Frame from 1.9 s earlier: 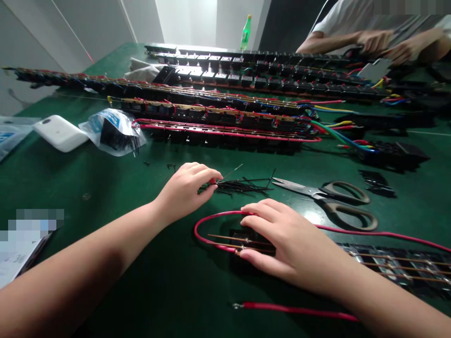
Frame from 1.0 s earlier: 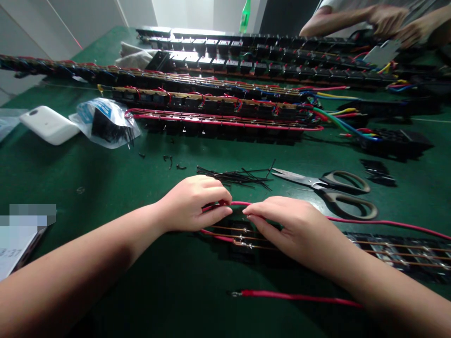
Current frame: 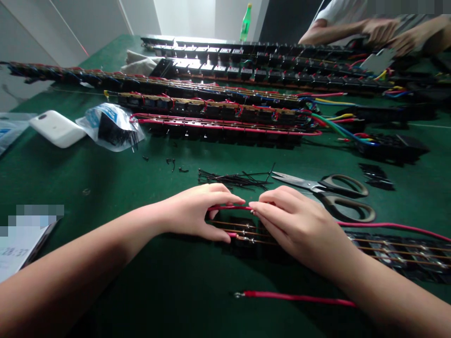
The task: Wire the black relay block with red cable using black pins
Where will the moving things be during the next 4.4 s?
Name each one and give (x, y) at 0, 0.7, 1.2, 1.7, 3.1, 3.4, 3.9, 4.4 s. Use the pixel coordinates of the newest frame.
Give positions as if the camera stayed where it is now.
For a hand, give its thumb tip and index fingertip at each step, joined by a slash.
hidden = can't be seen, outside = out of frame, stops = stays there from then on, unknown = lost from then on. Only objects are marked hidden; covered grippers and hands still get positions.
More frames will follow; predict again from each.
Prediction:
long red cable: (342, 224) (345, 229) (328, 226) (315, 218) (316, 215) (319, 217) (317, 229) (318, 231)
black cable tie: (248, 207) (244, 238) (243, 247) (237, 229) (239, 222) (238, 224) (237, 225) (238, 221)
left hand: (229, 240)/(246, 206) (237, 235)/(245, 219) (252, 251)/(255, 219) (244, 245)/(234, 215) (242, 208)/(238, 207) (242, 211)/(244, 214) (242, 214)/(246, 213) (230, 212)/(245, 211)
right hand: (260, 211)/(254, 214) (269, 257)/(249, 257) (262, 268)/(253, 276) (255, 250)/(249, 257) (250, 235)/(246, 239) (248, 227)/(247, 232) (251, 229)/(244, 235) (249, 228)/(245, 235)

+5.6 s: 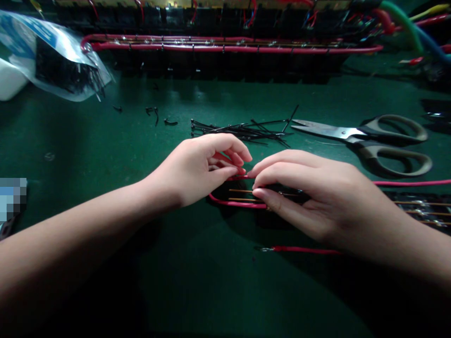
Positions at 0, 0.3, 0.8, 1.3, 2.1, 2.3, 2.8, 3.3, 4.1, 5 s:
long red cable: (379, 183) (378, 182) (379, 184) (378, 183) (377, 184) (377, 183) (397, 182) (400, 182) (409, 184) (412, 184)
black cable tie: (247, 177) (246, 176) (243, 177) (244, 179) (241, 179) (241, 180) (246, 187) (245, 188) (248, 190) (248, 191)
left hand: (238, 171)/(248, 165) (233, 168)/(245, 168) (227, 165)/(247, 166) (240, 172)/(249, 151) (238, 175)/(241, 169) (240, 175)/(242, 179) (246, 169)/(250, 164) (244, 174)/(254, 178) (238, 175)/(251, 168) (242, 176)/(258, 179)
right hand: (259, 190)/(256, 195) (260, 190)/(256, 195) (260, 190)/(256, 195) (260, 189)/(258, 197) (260, 191)/(254, 197) (259, 191)/(252, 197) (259, 191)/(256, 198) (261, 187)/(258, 194) (262, 182)/(262, 188) (271, 178)/(262, 189)

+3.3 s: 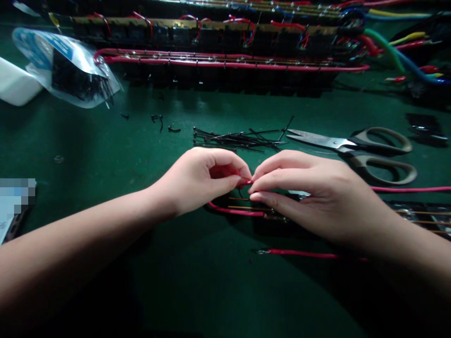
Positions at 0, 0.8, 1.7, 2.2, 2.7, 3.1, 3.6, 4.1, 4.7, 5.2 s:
long red cable: (376, 190) (383, 191) (385, 192) (386, 192) (387, 193) (386, 194) (385, 192) (380, 192) (396, 198) (377, 197)
black cable tie: (242, 192) (245, 195) (245, 196) (246, 196) (246, 196) (247, 196) (252, 192) (255, 190) (253, 192) (247, 178)
left hand: (242, 179)/(251, 183) (236, 180)/(248, 174) (239, 181)/(255, 184) (239, 181)/(255, 186) (237, 178)/(244, 191) (235, 180)/(236, 195) (243, 186)/(253, 187) (242, 191)/(251, 191) (246, 192)/(251, 190) (246, 186)/(245, 181)
right hand: (257, 192)/(254, 198) (258, 187)/(258, 193) (266, 184)/(258, 194) (267, 184)/(260, 192) (268, 183)/(258, 193) (266, 184)/(257, 192) (267, 186)/(259, 194) (266, 188)/(264, 195) (271, 184)/(270, 193) (251, 210)/(250, 192)

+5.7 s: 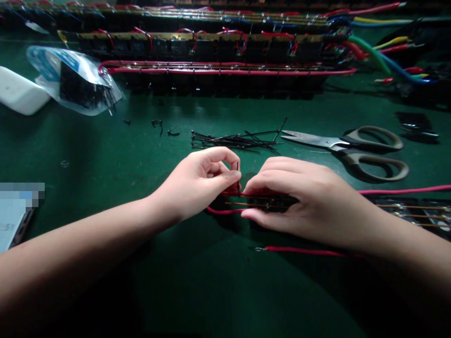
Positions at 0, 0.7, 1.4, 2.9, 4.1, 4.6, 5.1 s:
long red cable: (365, 192) (359, 192) (357, 191) (367, 199) (371, 199) (374, 200) (381, 198)
left hand: (242, 180)/(239, 175) (246, 180)/(239, 174) (247, 184)/(237, 180) (238, 201)/(228, 206) (236, 191)/(232, 193) (193, 125)/(191, 124) (172, 120)/(166, 109)
right hand: (249, 208)/(248, 199) (247, 214)/(247, 204) (248, 213)/(249, 203) (247, 212)/(258, 209) (245, 213)/(257, 207) (255, 213)/(256, 205) (255, 212)/(253, 202)

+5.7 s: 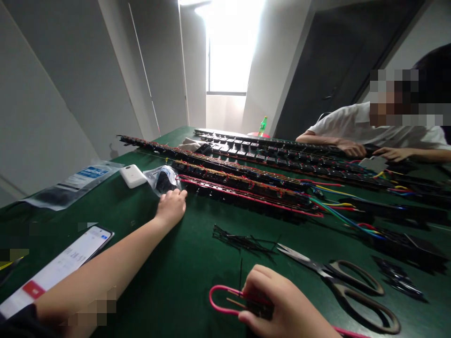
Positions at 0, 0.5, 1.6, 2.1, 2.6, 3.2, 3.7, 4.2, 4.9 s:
long red cable: (341, 330) (340, 330) (332, 323) (333, 325) (333, 325) (329, 322) stops
black cable tie: hidden hidden hidden hidden hidden hidden (231, 240) (232, 242) (237, 248)
left hand: (188, 204)/(185, 195) (204, 207)/(198, 210) (229, 307)/(223, 292) (228, 307)/(226, 291) (227, 312)/(225, 292) (234, 286)/(224, 278) (221, 237)/(222, 237) (222, 236)/(220, 239) (228, 255)/(231, 257)
right hand: (250, 316)/(249, 303) (247, 314)/(246, 302) (243, 297)/(251, 308) (243, 294)/(253, 304) (246, 294)/(254, 303) (246, 293)/(254, 304) (247, 294)/(255, 305) (245, 293)/(253, 303) (245, 290)/(231, 254)

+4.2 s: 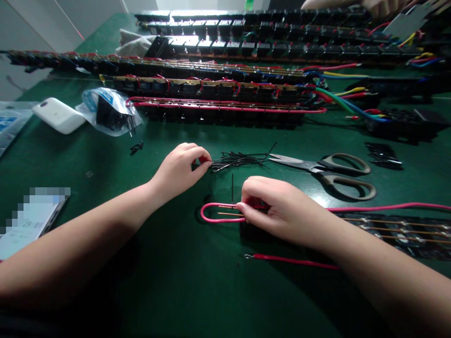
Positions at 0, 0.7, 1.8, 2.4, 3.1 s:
black cable tie: (221, 164) (226, 167) (233, 200) stops
left hand: (208, 161)/(208, 164) (217, 177)/(221, 179) (225, 199)/(234, 194) (225, 199)/(234, 196) (226, 195)/(229, 196)
right hand: (240, 206)/(249, 211) (239, 204)/(220, 175) (241, 205)/(232, 207) stops

